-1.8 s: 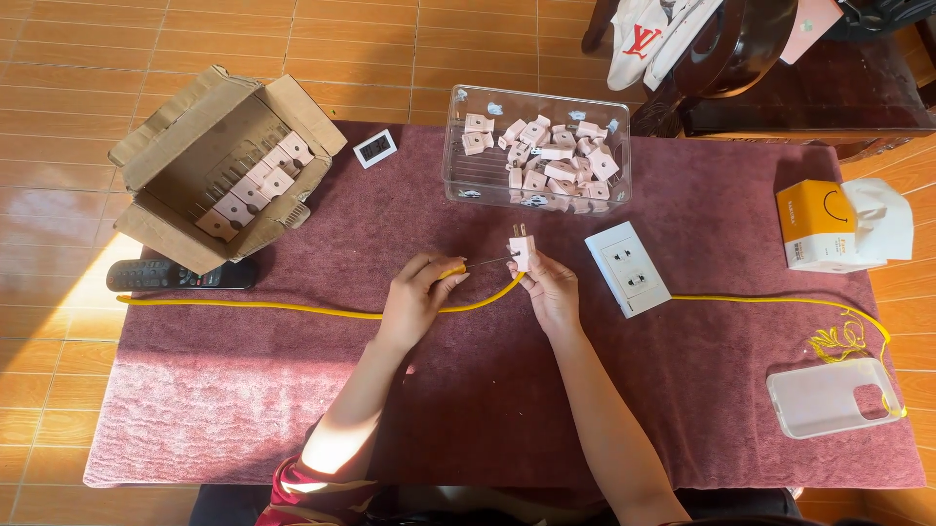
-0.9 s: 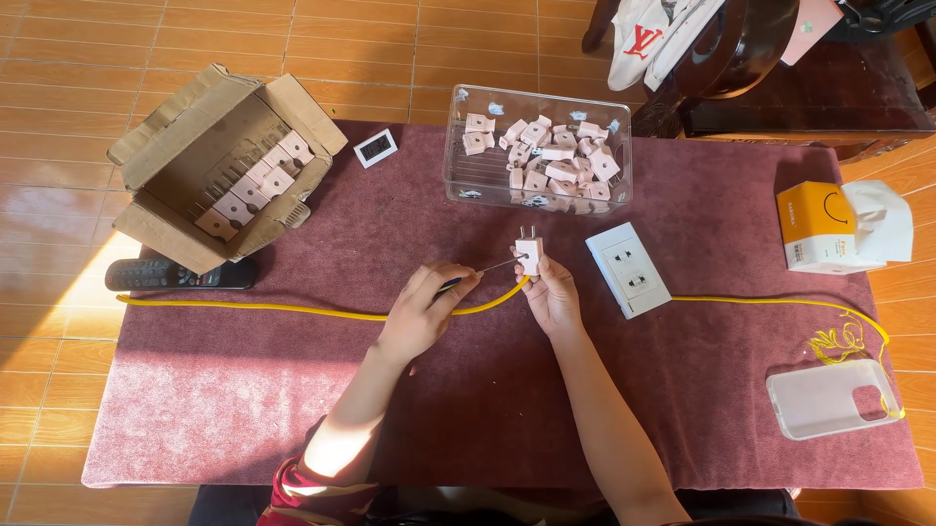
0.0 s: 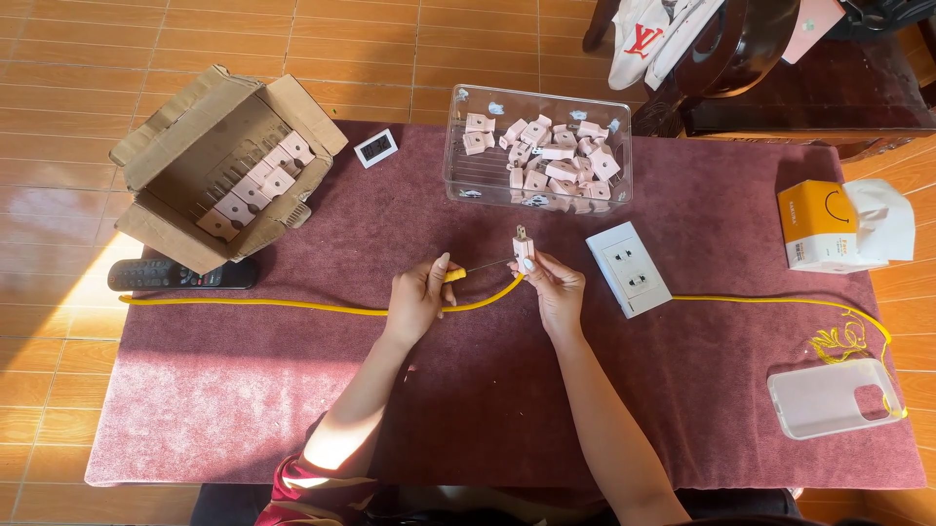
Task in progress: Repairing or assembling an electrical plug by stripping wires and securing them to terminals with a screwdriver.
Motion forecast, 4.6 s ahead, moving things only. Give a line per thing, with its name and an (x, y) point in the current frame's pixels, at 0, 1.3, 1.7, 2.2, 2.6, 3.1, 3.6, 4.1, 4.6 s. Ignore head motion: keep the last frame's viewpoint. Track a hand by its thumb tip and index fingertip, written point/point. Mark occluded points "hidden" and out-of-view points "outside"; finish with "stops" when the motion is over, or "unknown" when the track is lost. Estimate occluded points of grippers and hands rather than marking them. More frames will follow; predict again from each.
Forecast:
yellow-handled screwdriver: (462, 273) (460, 262) (460, 263) (462, 266) (460, 267) (485, 303) (491, 306) (493, 317) (468, 274)
pink plug base half: (528, 253) (527, 248) (524, 249) (531, 252) (529, 263) (545, 252) (543, 263) (523, 282) (523, 282)
pink plug cover half: (521, 254) (520, 249) (518, 250) (523, 254) (525, 262) (523, 241) (546, 250) (535, 254) (535, 254)
metal plug prong: (519, 232) (520, 227) (517, 228) (522, 232) (527, 247) (535, 268) (521, 238) (530, 243) (529, 262)
metal plug prong: (524, 232) (524, 227) (519, 228) (531, 232) (536, 246) (542, 266) (528, 238) (535, 244) (534, 261)
left hand: (452, 263)/(460, 268) (459, 267)/(464, 252) (458, 265)/(462, 254) (460, 273)/(470, 265) (447, 264)/(459, 258) (487, 313)/(480, 294) (483, 304)/(480, 296) (484, 309)/(483, 304) (469, 283)/(469, 266)
right hand: (527, 262)/(533, 246) (525, 258)/(532, 241) (522, 259)/(530, 242) (530, 254)/(531, 239) (533, 257)/(526, 241) (574, 243)/(538, 221) (553, 252)/(560, 222) (535, 260)/(538, 232) (541, 257)/(536, 240)

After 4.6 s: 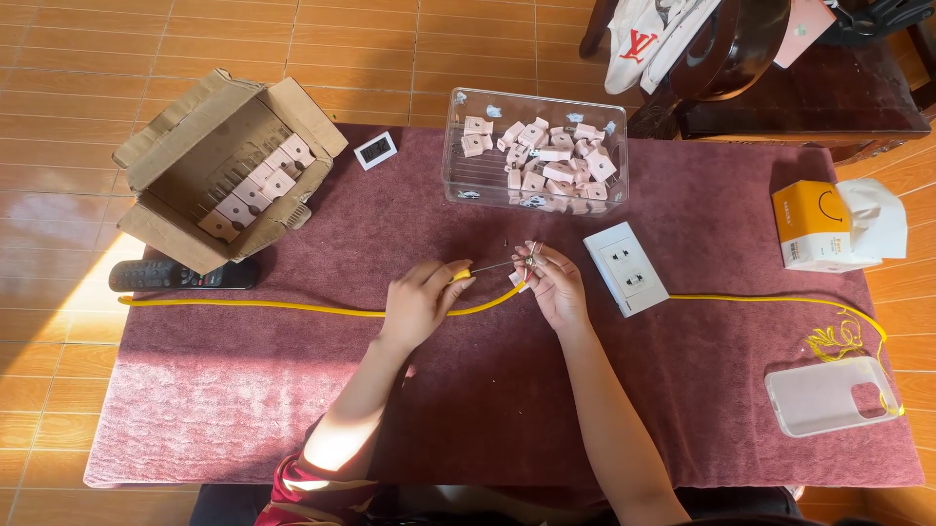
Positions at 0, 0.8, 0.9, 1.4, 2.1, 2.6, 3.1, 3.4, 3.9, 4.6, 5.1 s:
yellow-handled screwdriver: (468, 273) (467, 277) (467, 278) (470, 283) (468, 286) (483, 308) (464, 276) (465, 274) (461, 279) (465, 299) (467, 326)
thick yellow cable: (329, 310) (330, 311) (330, 311) (329, 312) (329, 310) (328, 301) (327, 304) (326, 307) (326, 310) (323, 309) (310, 348)
metal plug prong: (528, 263) (528, 270) (528, 271) (528, 270) (528, 270) (528, 265) (521, 265) (509, 299) stops
left hand: (468, 282)/(468, 265) (463, 282)/(470, 276) (462, 283)/(470, 276) (460, 282)/(474, 271) (461, 276)/(464, 283) (472, 311)/(469, 299) (459, 284)/(464, 273) (458, 281)/(465, 270) (448, 278)/(460, 272) (470, 320)/(459, 296) (478, 336)/(464, 336)
right hand: (539, 258)/(534, 241) (536, 260)/(537, 251) (534, 260)/(537, 252) (533, 260)/(539, 256) (531, 260)/(537, 254) (541, 257)/(542, 252) (540, 259)/(541, 252) (534, 264)/(536, 258) (527, 269)/(527, 266) (526, 268)/(525, 263) (537, 260)/(536, 253)

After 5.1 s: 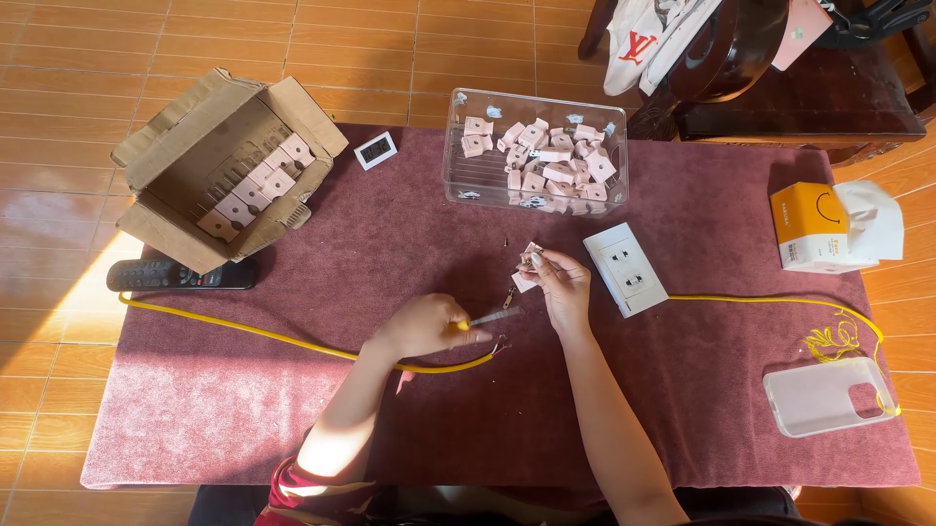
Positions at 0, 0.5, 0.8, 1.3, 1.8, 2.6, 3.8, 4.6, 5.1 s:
yellow-handled screwdriver: (467, 324) (456, 311) (458, 312) (455, 309) (455, 308) (476, 332) (456, 302) (460, 308) (438, 281)
pink plug base half: (524, 281) (524, 281) (524, 281) (533, 274) (534, 272) (515, 302) (493, 297) (498, 311) (521, 273)
metal plug prong: (526, 264) (489, 284) (484, 284) (482, 300) (481, 301) (505, 291) (484, 293) (487, 307) (523, 260)
left hand: (477, 335)/(464, 335) (456, 303)/(485, 292) (458, 298)/(482, 295) (463, 294)/(473, 297) (463, 296)/(473, 299) (495, 315)/(499, 317) (468, 291)/(477, 295) (474, 298)/(480, 305) (456, 268)/(470, 261)
right hand: (536, 259)/(536, 253) (497, 299)/(493, 271) (494, 305)/(491, 271) (511, 272)/(532, 240) (514, 273)/(533, 239) (508, 276)/(506, 265) (496, 305)/(491, 304) (494, 310)/(497, 322) (518, 276)/(519, 262)

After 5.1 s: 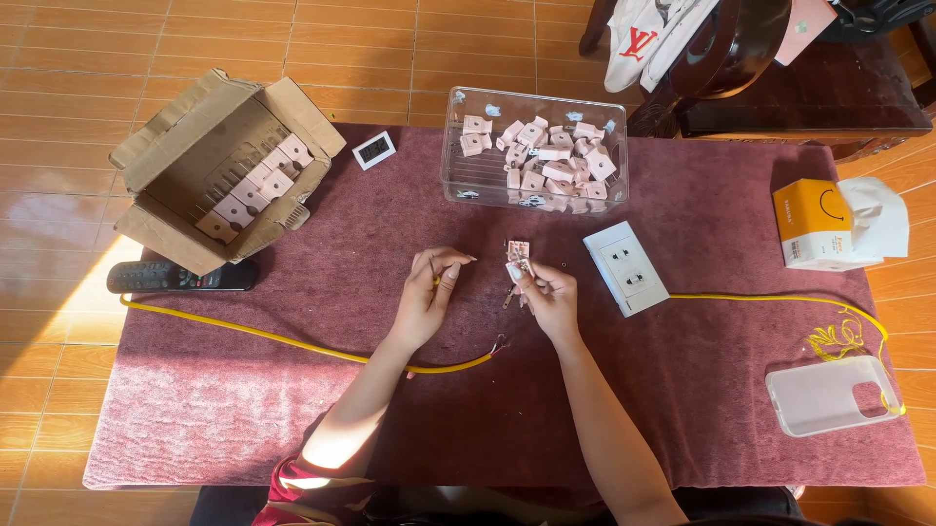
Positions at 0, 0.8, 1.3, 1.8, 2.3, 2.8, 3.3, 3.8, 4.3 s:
yellow-handled screwdriver: (437, 281) (481, 283) (481, 286) (473, 278) (471, 280) (472, 278) (448, 260) (467, 270) (467, 270)
metal plug prong: (509, 297) (509, 297) (509, 297) (509, 297) (509, 297) (509, 297) (509, 297) (507, 296) (491, 291)
left hand: (456, 267)/(470, 260) (471, 298)/(483, 271) (474, 298)/(479, 284) (469, 287)/(481, 282) (464, 278)/(469, 267) (466, 278)/(475, 268) (445, 266)/(455, 261) (495, 306)/(492, 292) (481, 290)/(487, 288)
right hand: (519, 274)/(520, 260) (534, 263)/(542, 247) (533, 265)/(539, 249) (531, 266)/(534, 253) (529, 267)/(531, 253) (529, 268)/(531, 252) (520, 266)/(517, 272) (510, 273)/(507, 283) (518, 269)/(506, 271)

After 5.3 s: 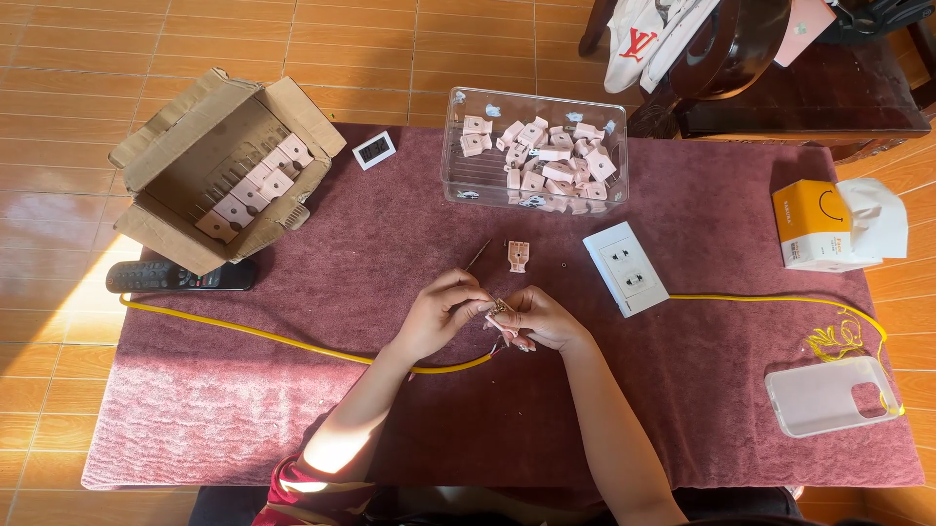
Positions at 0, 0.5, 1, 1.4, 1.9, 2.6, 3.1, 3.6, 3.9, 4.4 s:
yellow-handled screwdriver: (468, 267) (456, 280) (470, 271) (474, 283) (471, 279) (473, 277) (474, 275) (445, 261) stops
pink plug base half: (502, 317) (534, 264) (537, 261) (536, 263) (531, 264) (534, 261) (534, 262) (547, 255) (527, 263) (528, 263)
pink plug cover half: (518, 254) (518, 254) (518, 254) (518, 254) (518, 254) (518, 254) (518, 254) (518, 254) (494, 263) (478, 295)
metal plug prong: (496, 304) (528, 248) (534, 245) (533, 247) (528, 251) (531, 248) (532, 249) (545, 237) (521, 245) (522, 245)
metal plug prong: (503, 304) (541, 246) (544, 247) (541, 248) (536, 251) (538, 248) (540, 249) (557, 237) (531, 245) (532, 245)
left hand: (486, 304)/(488, 304) (453, 295)/(449, 260) (470, 283)/(470, 266) (469, 286)/(477, 277) (468, 284)/(470, 268) (475, 286)/(477, 265) (466, 285)/(481, 283) (448, 263)/(449, 252) (456, 280)/(460, 261) (477, 306)/(478, 286)
right hand: (495, 314)/(510, 329) (526, 262)/(526, 267) (527, 264)/(533, 258) (525, 266)/(533, 258) (525, 268)/(531, 258) (527, 269)/(533, 258) (526, 268)/(533, 259) (544, 252)/(539, 254) (520, 263)/(519, 265) (522, 262)/(517, 264)

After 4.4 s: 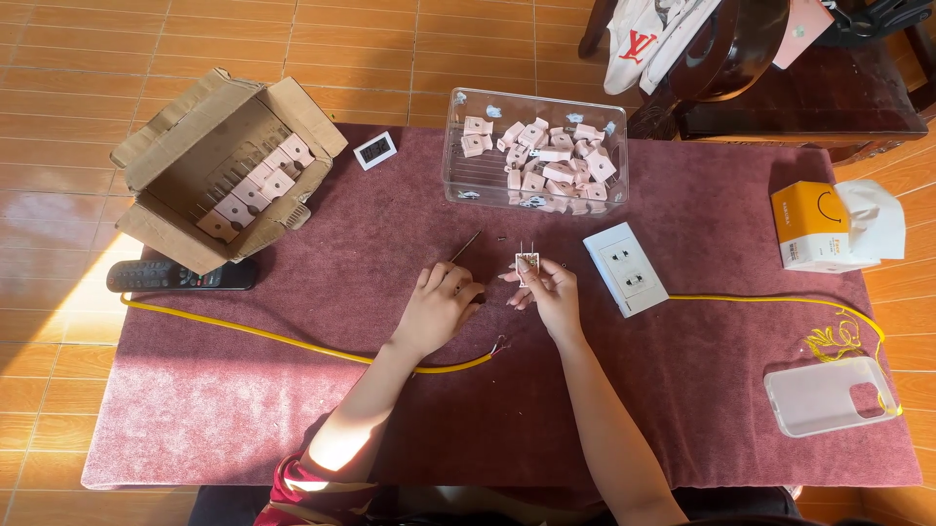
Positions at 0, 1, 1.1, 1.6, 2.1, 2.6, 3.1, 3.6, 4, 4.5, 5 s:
pink plug base half: (528, 264) (516, 275) (516, 275) (503, 290) (513, 275) (501, 287) (504, 302) (489, 303) (545, 256) (543, 254) (537, 253)
pink plug cover half: (478, 297) (464, 295) (465, 292) (483, 290) (478, 275) (495, 288) (498, 305) (486, 303) (544, 254) (543, 253) (537, 252)
metal plug prong: (522, 247) (510, 260) (510, 260) (492, 274) (508, 258) (494, 265) (489, 282) (473, 285) (534, 237) stops
metal plug prong: (532, 247) (521, 258) (520, 257) (502, 271) (520, 258) (502, 264) (495, 279) (481, 284) (545, 234) stops
left hand: (477, 307)/(478, 288) (454, 312)/(467, 281) (457, 302)/(467, 279) (474, 289)/(482, 278) (483, 297)/(482, 263) (493, 305)/(493, 277) (488, 305)/(488, 261) (485, 303)/(479, 285) (433, 286)/(429, 256) (443, 260)/(433, 250) (461, 270)/(461, 262)
right hand: (522, 264)/(518, 265) (513, 277)/(504, 270) (513, 277)/(504, 270) (497, 291)/(491, 284) (506, 279)/(501, 275) (502, 286)/(490, 280) (509, 302)/(503, 314) (490, 315)/(482, 297) (539, 260)/(534, 254) (536, 256)/(535, 260) (528, 259)/(529, 257)

